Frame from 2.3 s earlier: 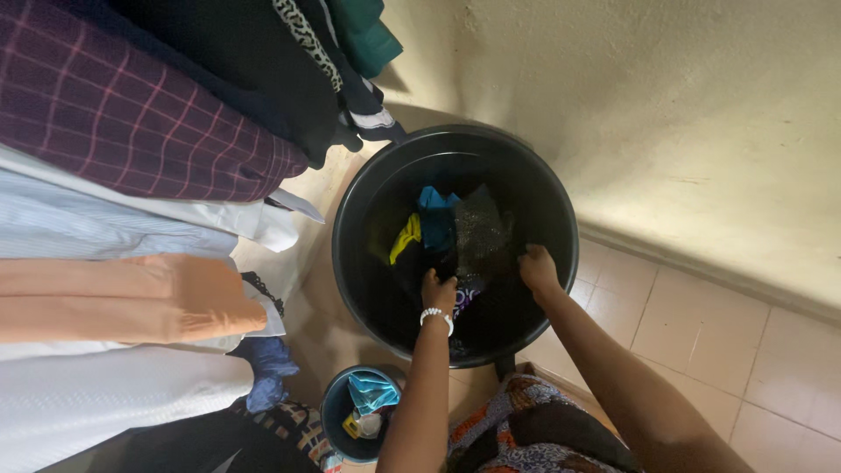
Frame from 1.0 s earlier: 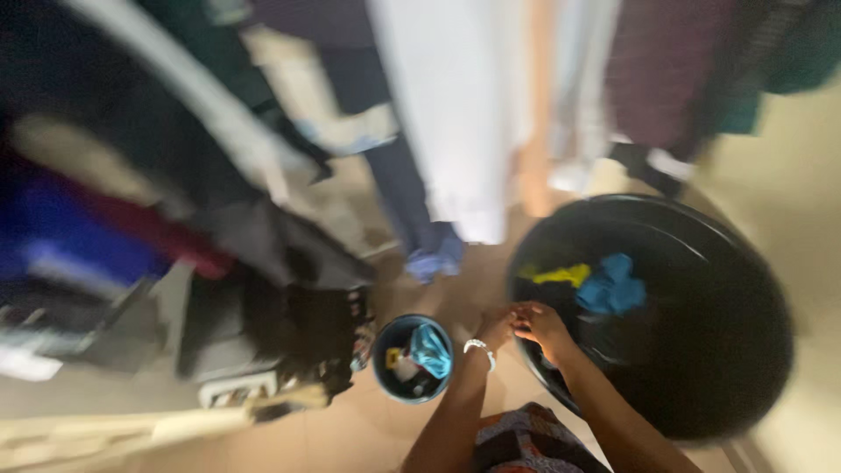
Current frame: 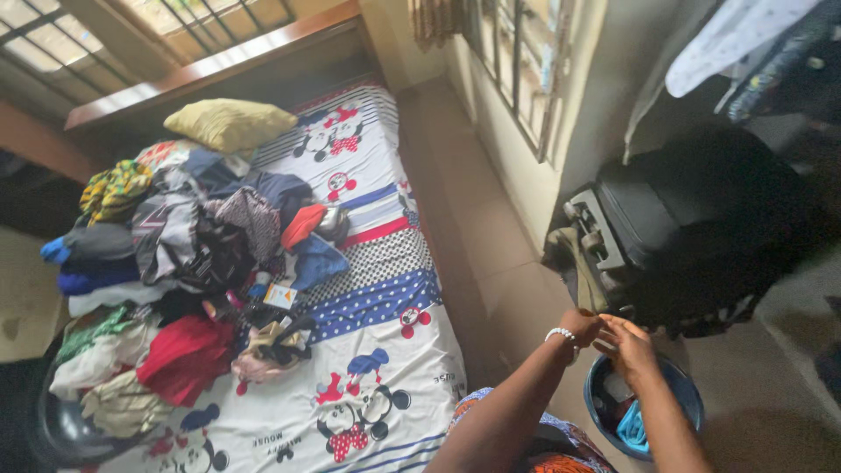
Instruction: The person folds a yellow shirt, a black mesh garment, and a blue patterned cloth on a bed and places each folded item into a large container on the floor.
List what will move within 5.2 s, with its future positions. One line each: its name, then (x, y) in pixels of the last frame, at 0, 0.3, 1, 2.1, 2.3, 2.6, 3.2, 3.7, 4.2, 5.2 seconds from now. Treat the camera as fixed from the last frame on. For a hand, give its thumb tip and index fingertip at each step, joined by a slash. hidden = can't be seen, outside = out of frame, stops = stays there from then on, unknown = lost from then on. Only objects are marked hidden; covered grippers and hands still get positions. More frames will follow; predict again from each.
small white and orange box: (280, 296) (280, 296) (280, 296) (280, 296) (280, 296) (280, 296) (280, 296) (286, 282) (290, 266) (365, 222)
left hand: (604, 318)/(603, 324) (558, 323)/(562, 325) (493, 309)/(498, 309) (350, 278)/(354, 277) (342, 275)/(345, 273) (336, 264)/(341, 263) (298, 272)/(297, 276) (283, 280)/(281, 287) (275, 274)/(283, 276) (360, 225)/(372, 229)
right hand: (612, 318)/(600, 315) (568, 321)/(558, 320) (497, 307)/(491, 309) (348, 275)/(348, 278) (339, 269)/(339, 273) (339, 260)/(339, 265) (303, 265)/(303, 270) (295, 272)/(298, 273) (296, 256)/(300, 263) (379, 215)/(378, 226)

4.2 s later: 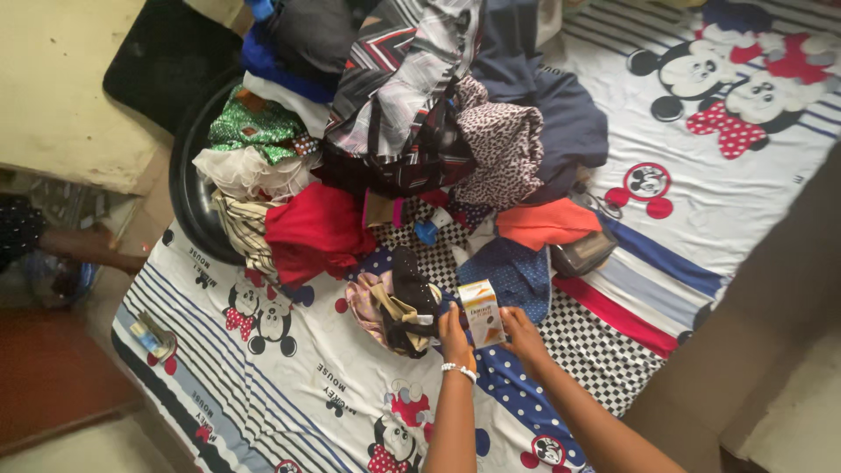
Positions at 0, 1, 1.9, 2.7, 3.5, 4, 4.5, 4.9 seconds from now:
small white and orange box: (482, 314) outside outside outside outside outside hidden hidden
left hand: (454, 306)/(459, 305) outside outside outside outside outside outside outside
right hand: (505, 311)/(497, 314) outside outside outside outside outside outside outside

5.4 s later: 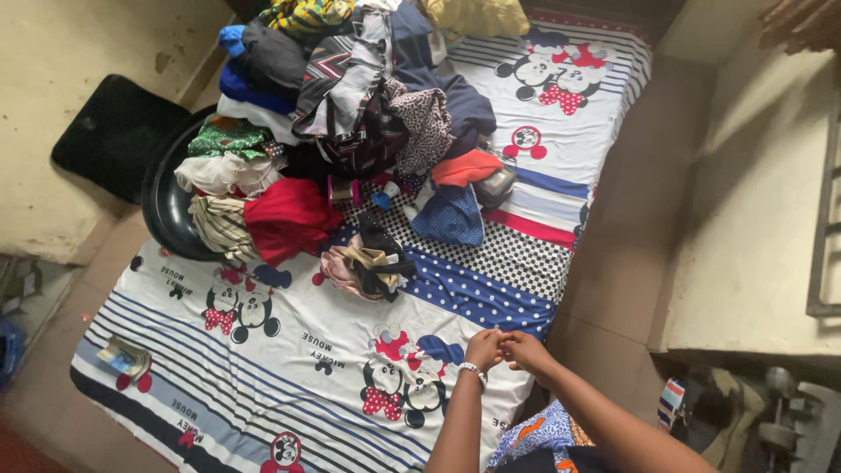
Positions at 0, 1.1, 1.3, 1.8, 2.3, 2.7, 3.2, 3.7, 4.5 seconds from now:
blue dotted cloth: (449, 215) (459, 230) (452, 282) (461, 316) (462, 323) (474, 334) (471, 327) stops
white cloth: (420, 198) (420, 198) (420, 198) (469, 274) (447, 170) (428, 204) stops
left hand: (502, 329)/(506, 328) (472, 247)/(462, 255) (465, 262)/(458, 265) (466, 299)/(459, 294) (458, 334)/(451, 327) (452, 345)/(443, 330) (443, 372)/(439, 370) (459, 311)/(446, 298) (451, 303)/(450, 298)
right hand: (504, 343)/(499, 342) (475, 233)/(466, 230) (484, 269)/(473, 263) (485, 275)/(475, 263) (469, 245)/(467, 231) (485, 282)/(483, 304) (505, 292)/(512, 285) (515, 294)/(516, 290) (502, 287)/(508, 291)

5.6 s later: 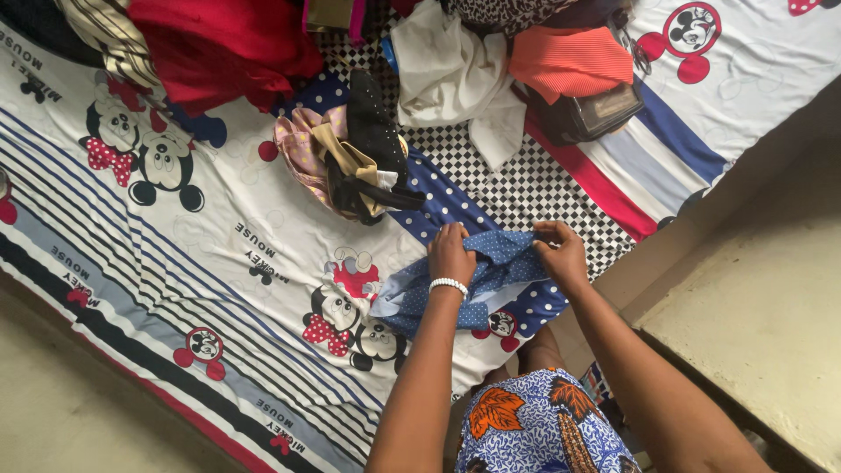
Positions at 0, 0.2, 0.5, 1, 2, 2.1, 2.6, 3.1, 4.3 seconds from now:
blue dotted cloth: (470, 276) (474, 272) (469, 277) (477, 269) (483, 247) (482, 246) (486, 246) (477, 223) (471, 225)
left hand: (473, 251)/(464, 234) (471, 260)/(462, 235) (477, 296)/(460, 262) (478, 301)/(472, 261) (461, 322)/(475, 292) (463, 315)/(473, 289) (463, 295)/(460, 285) (426, 249)/(420, 249) (465, 252)/(462, 236)
right hand: (536, 244)/(537, 228) (533, 238)/(538, 221) (531, 230)/(537, 223) (545, 213)/(547, 210) (560, 252)/(581, 247) (561, 257)/(576, 251) (572, 238)/(582, 232) (537, 183)/(540, 174) (535, 200)/(543, 197)

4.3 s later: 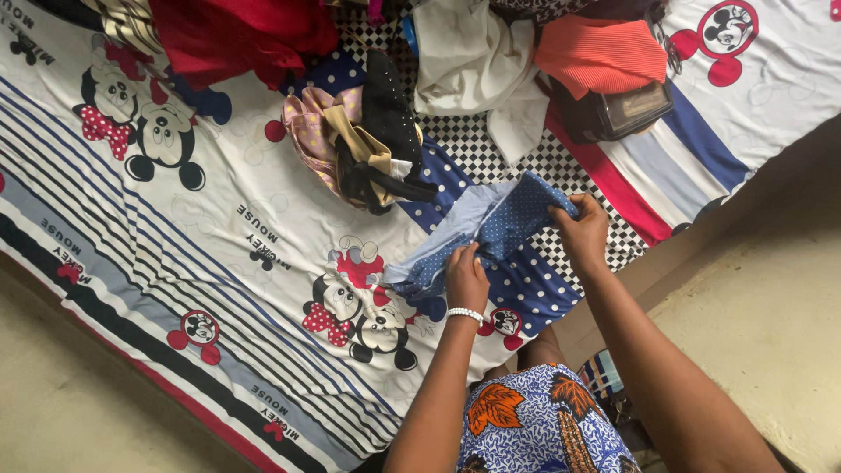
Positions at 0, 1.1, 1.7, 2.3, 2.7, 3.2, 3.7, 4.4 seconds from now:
blue dotted cloth: (484, 231) (434, 255) (427, 259) (432, 267) (433, 255) (441, 277) (495, 352) outside
left hand: (476, 259)/(473, 242) (425, 280)/(419, 265) (431, 276)/(392, 274) (414, 267)/(413, 249) (402, 257)/(403, 261) (448, 287)/(441, 272) (471, 353)/(482, 351) outside
right hand: (552, 209)/(560, 206) (456, 278)/(442, 254) (446, 260)/(435, 236) (449, 275)/(441, 253) (447, 265)/(446, 254) (466, 275)/(481, 240) (533, 341)/(512, 334) outside

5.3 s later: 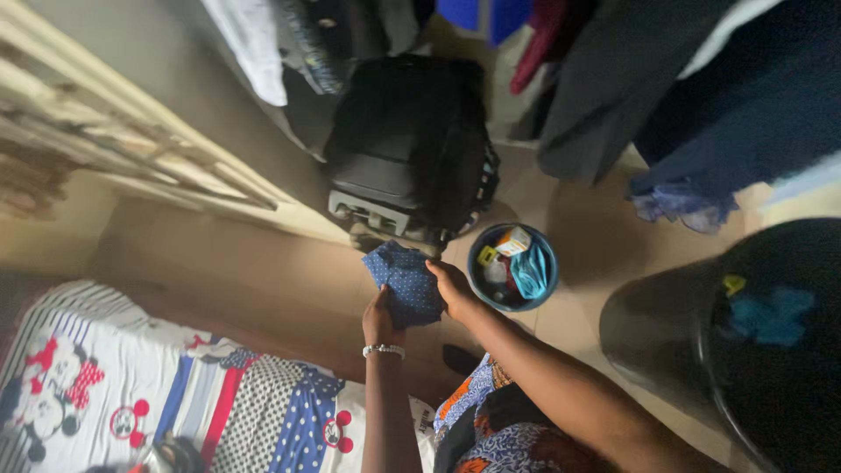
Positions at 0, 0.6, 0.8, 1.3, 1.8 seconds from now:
blue dotted cloth: (406, 282) (499, 242) (548, 239) (700, 231) (665, 229)
left hand: (383, 285)/(393, 284) (485, 234)/(491, 236) (537, 228)/(538, 220) (676, 221)/(675, 221) (647, 209)/(642, 217)
right hand: (429, 262)/(420, 264) (533, 234)/(520, 235) (582, 233)/(566, 233) (751, 221)/(735, 219) (711, 250)/(713, 251)

